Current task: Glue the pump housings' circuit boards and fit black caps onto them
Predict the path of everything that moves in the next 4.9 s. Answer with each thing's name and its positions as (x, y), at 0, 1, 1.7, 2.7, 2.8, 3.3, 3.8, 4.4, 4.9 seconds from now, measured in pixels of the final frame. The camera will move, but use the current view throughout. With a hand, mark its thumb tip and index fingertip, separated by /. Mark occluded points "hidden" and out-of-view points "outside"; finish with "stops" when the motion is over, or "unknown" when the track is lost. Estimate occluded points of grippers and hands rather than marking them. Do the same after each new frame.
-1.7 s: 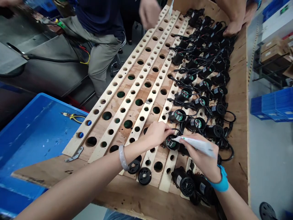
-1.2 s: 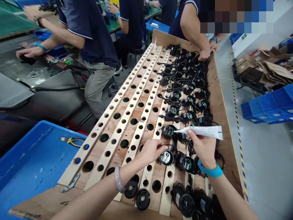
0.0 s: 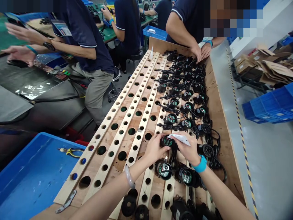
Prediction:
white glue tube: (180, 139) (182, 146) (185, 148) (182, 143) (182, 143) (186, 145) (184, 148) (184, 145) (205, 132)
left hand: (169, 148)/(167, 137) (165, 149)/(169, 134) (172, 137)/(172, 140) (171, 134)/(172, 136) (171, 135)/(171, 136) (171, 135)/(171, 136) (170, 133)/(170, 136) (170, 134)/(169, 136) (171, 134)/(173, 133)
right hand: (174, 137)/(172, 138) (175, 144)/(172, 144) (176, 145)/(174, 145) (174, 142)/(172, 141) (174, 141)/(172, 140) (177, 143)/(175, 142) (178, 145)/(174, 144) (178, 143)/(174, 141) (194, 130)/(194, 132)

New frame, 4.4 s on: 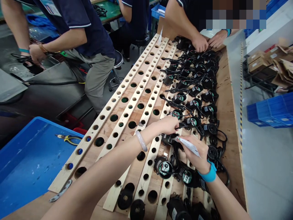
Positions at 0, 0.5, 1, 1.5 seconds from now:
white glue tube: (188, 145) (214, 134) (218, 117) (229, 130)
black pump housing with circuit board: (177, 114) (177, 114) (177, 115) (183, 109)
left hand: (173, 131)/(173, 134) (175, 131)/(176, 131) (176, 116)/(176, 109) (182, 112)/(178, 111)
right hand: (182, 142)/(178, 140) (202, 131)/(202, 132) (209, 112)/(206, 114) (221, 123)/(218, 123)

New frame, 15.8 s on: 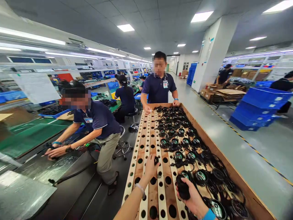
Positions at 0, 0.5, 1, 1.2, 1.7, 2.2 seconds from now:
round black cap: (183, 187) outside outside outside outside outside
small black cap: (156, 160) (187, 203) outside outside outside outside
left hand: (158, 163)/(158, 155) (188, 212)/(190, 198) outside outside outside outside
right hand: (181, 178)/(180, 182) outside outside outside outside outside

